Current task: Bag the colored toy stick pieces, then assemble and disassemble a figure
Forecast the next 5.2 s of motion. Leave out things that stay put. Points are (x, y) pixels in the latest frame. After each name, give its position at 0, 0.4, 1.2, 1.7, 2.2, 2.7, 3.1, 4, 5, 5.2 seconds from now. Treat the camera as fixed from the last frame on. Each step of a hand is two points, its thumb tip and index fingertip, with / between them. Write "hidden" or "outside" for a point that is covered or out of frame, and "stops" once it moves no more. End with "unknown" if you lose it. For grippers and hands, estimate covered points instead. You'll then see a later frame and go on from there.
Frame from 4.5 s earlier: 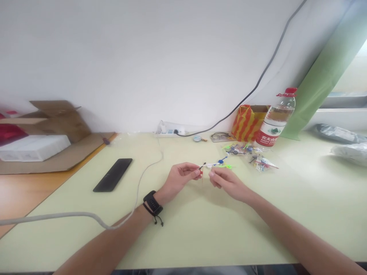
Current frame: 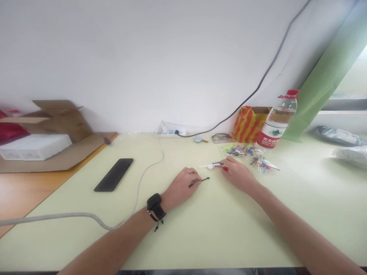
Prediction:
left hand: (200, 181)/(203, 184) (201, 183)/(206, 185) (203, 183)/(209, 183) (203, 183)/(209, 184) (203, 183)/(208, 186) (194, 167)/(198, 167) (194, 167)/(198, 168) (202, 180)/(203, 182) (202, 177)/(201, 174) (202, 177)/(201, 173)
right hand: (225, 169)/(220, 168) (212, 182)/(211, 186) (214, 181)/(214, 184) (215, 184)/(215, 186) (215, 183)/(214, 186) (216, 166)/(230, 182) (211, 169)/(216, 179) (207, 187)/(204, 187) (212, 177)/(205, 167) (211, 177)/(213, 189)

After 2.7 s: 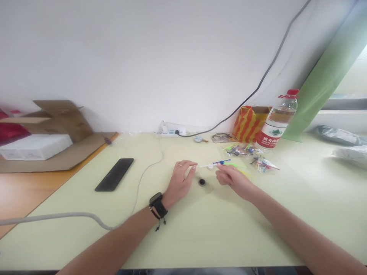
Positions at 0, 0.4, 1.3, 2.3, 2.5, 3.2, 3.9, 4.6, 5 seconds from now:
black plastic spinner arrow: (202, 182) (202, 182) (203, 183) (204, 176) (204, 175) stops
left hand: (194, 167)/(199, 166) (195, 167)/(199, 168) (202, 180)/(204, 182) (203, 177)/(202, 173) (203, 176)/(202, 173) (203, 175)/(204, 170) stops
right hand: (216, 166)/(231, 182) (212, 169)/(217, 179) (208, 186)/(204, 186) (213, 177)/(206, 166) (211, 177)/(214, 189) (209, 179)/(206, 174) (210, 175)/(216, 179) (211, 181)/(207, 164) (210, 178)/(218, 183)

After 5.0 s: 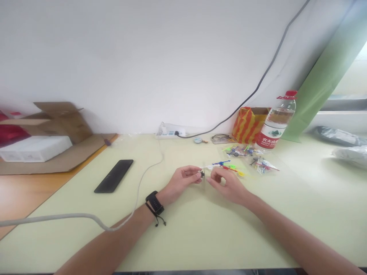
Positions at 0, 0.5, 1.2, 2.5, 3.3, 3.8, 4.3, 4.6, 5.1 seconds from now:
red plastic spinner arrow: (226, 168) (226, 168) (207, 187) (207, 184) (204, 182) stops
black plastic spinner arrow: (202, 174) (201, 173) (193, 168) (204, 176) (200, 177) stops
white plastic spinner arrow: (210, 167) (210, 167) (193, 187) (199, 181) (195, 181) (192, 182) stops
blue plastic spinner arrow: (221, 163) (221, 163) (200, 186) (200, 180) (197, 181) stops
green plastic spinner arrow: (232, 167) hidden hidden (208, 179) stops
yellow plastic spinner arrow: (241, 175) hidden hidden (219, 183) (215, 177) stops
small clear plastic bag: hidden hidden hidden hidden hidden hidden (213, 146) (217, 141) (193, 159)
left hand: (202, 176)/(203, 171) (201, 173)/(199, 171) (196, 172)/(197, 167) (205, 186)/(206, 174) (205, 184)/(208, 177) (221, 184)/(226, 173) (206, 126)/(206, 121) (187, 129)/(186, 127) (201, 149)/(198, 152)
right hand: (210, 179)/(217, 184) (218, 171)/(216, 164) (206, 191)/(195, 186) (210, 188)/(207, 175) (216, 183)/(212, 169) (212, 154)/(210, 150) (211, 144)/(210, 144) (218, 136)/(214, 138) (214, 136)/(209, 124)

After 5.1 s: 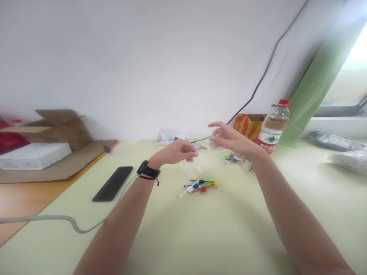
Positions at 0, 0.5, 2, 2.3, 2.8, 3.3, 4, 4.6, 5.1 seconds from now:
small clear plastic bag: (192, 166) (200, 167) (196, 160) (188, 157) (193, 162) (194, 160) (192, 160) (193, 156) (193, 158)
left hand: (200, 156)/(197, 159) (198, 153)/(197, 154) (191, 151)/(190, 154) (191, 147)/(192, 148) (190, 154)/(193, 152) (188, 155)/(190, 153) (189, 155)/(193, 154) (191, 151)/(196, 152) (196, 151)/(203, 155)
right hand: (212, 143)/(208, 131) (208, 155)/(200, 145) (207, 147)/(206, 139) (202, 143)/(205, 144) (203, 143)/(207, 136) (203, 146)/(203, 139) (196, 148)/(196, 144) (195, 151)/(194, 154) (200, 168)/(185, 159)

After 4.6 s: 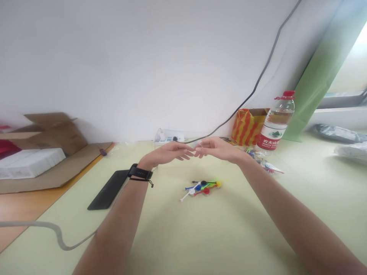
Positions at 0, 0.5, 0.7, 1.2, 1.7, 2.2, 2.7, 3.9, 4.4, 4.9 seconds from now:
black plastic spinner arrow: (204, 183) (204, 183) (204, 183) (204, 183) (204, 183) (204, 183) (204, 182) (205, 123) (209, 149) (200, 156)
green plastic spinner arrow: (210, 185) (210, 185) (210, 185) (210, 185) (210, 185) (210, 185) (209, 184) (209, 128) (216, 148) (204, 153)
left hand: (191, 151)/(197, 152) (197, 151)/(204, 154) (190, 146)/(199, 158) (189, 148)/(199, 156) (206, 168)/(208, 133) (194, 164)/(195, 141) (189, 164)/(187, 150) (190, 158)/(198, 151) (193, 163)/(198, 152) (199, 164)/(205, 153)
right hand: (196, 151)/(195, 154) (202, 170)/(185, 160) (208, 169)/(188, 159) (205, 161)/(185, 155) (207, 128)/(191, 147) (204, 134)/(204, 145) (212, 192)/(212, 183) (212, 130)/(211, 130) (214, 146)/(219, 151) (202, 148)/(205, 149)

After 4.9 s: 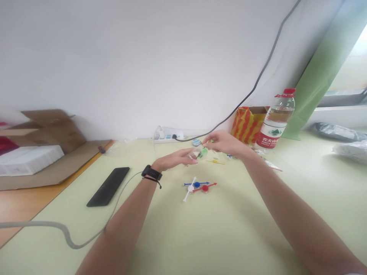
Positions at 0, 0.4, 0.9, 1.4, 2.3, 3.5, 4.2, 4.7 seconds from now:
black plastic spinner arrow: (200, 154) (186, 163) (180, 156) (177, 165) (180, 165) (182, 172) (189, 158) (184, 154)
green plastic spinner arrow: (204, 151) (202, 144) (185, 153) (181, 163) (184, 164) (187, 172) (191, 156) (185, 154)
yellow plastic spinner arrow: (215, 160) (215, 160) (215, 160) (216, 160) (205, 152) (191, 173) (192, 157) (189, 154)
small clear plastic bag: (194, 156) (190, 157) (184, 145) (182, 161) (186, 161) (188, 167) (192, 159) (186, 154)
left hand: (199, 162)/(204, 151) (194, 156)/(202, 151) (184, 145)/(194, 141) (189, 157)/(194, 154) (191, 159)/(198, 155) (193, 153)/(195, 158) (191, 168)/(197, 157) (194, 160)/(192, 153)
right hand: (202, 146)/(204, 147) (201, 141)/(204, 141) (212, 151)/(211, 150) (210, 159)/(210, 159) (208, 150)/(205, 150) (199, 157)/(201, 161) (196, 147)/(186, 146) (198, 188)/(190, 182)

